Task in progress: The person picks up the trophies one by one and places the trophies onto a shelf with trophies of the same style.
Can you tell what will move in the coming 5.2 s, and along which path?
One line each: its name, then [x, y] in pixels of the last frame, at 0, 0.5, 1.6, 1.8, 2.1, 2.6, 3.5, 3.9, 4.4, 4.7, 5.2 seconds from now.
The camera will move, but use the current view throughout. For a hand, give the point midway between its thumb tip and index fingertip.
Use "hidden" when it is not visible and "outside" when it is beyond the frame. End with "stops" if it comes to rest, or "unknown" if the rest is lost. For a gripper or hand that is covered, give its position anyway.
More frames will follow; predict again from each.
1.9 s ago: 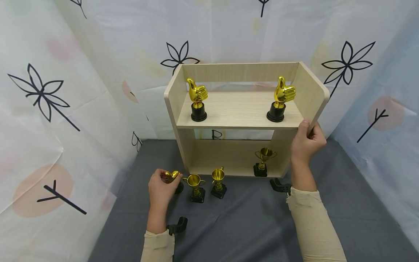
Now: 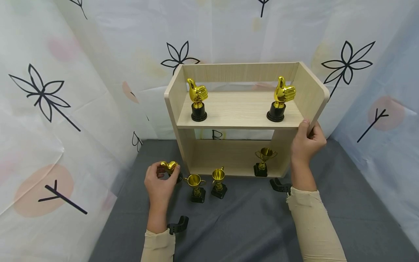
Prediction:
gold thumbs-up trophy with black base: [172, 171] [171, 170] [174, 165] [176, 164] [178, 163] [179, 162] [185, 162] [189, 164] [193, 164] [195, 163] [199, 162]
left hand: [171, 166] [171, 165] [173, 161] [176, 160] [177, 159] [179, 158] [185, 158] [189, 159] [194, 160] [197, 159] [201, 158]

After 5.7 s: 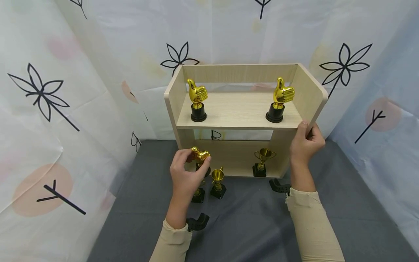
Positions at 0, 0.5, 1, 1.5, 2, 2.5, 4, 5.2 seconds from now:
gold thumbs-up trophy with black base: [202, 161] [205, 160] [208, 160] [209, 161] [210, 161] [211, 159] [220, 153] [222, 146]
left hand: [203, 156] [207, 154] [209, 156] [211, 157] [212, 156] [214, 154] [223, 149] [224, 143]

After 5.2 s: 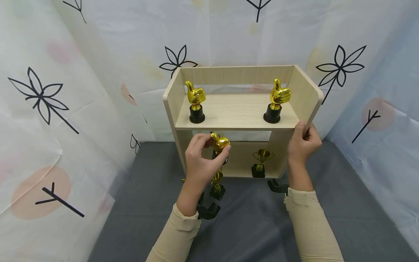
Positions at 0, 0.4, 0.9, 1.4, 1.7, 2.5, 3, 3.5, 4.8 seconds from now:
gold thumbs-up trophy with black base: [221, 147] [221, 146] [222, 143] [223, 142] [224, 140] [224, 136] [224, 133] [225, 130] [228, 121]
left hand: [223, 143] [223, 142] [225, 139] [225, 138] [226, 136] [227, 132] [227, 129] [228, 125] [231, 115]

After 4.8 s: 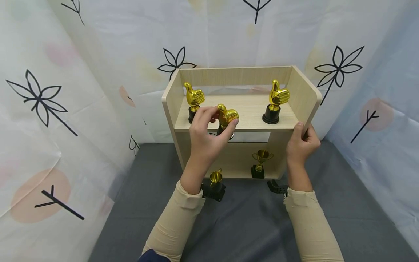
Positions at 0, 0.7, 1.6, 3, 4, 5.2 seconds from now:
gold thumbs-up trophy with black base: [227, 122] [227, 118] [227, 113] [229, 106] stops
left hand: [230, 116] [229, 112] [229, 106] [230, 99] [230, 99] [230, 103]

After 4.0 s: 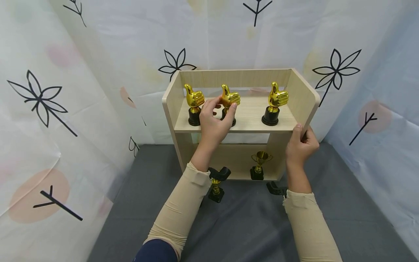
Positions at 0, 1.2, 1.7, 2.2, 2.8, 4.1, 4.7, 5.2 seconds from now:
left hand: [230, 100] [230, 105] [229, 107] [229, 109] [227, 111] [221, 121] [215, 131] [217, 141]

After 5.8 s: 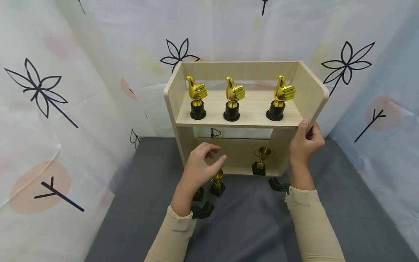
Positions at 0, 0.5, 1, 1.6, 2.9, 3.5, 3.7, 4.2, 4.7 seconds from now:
left hand: [223, 155] [221, 163] [221, 169] [221, 172] [221, 175] [221, 176] [221, 176] [221, 175] [223, 173]

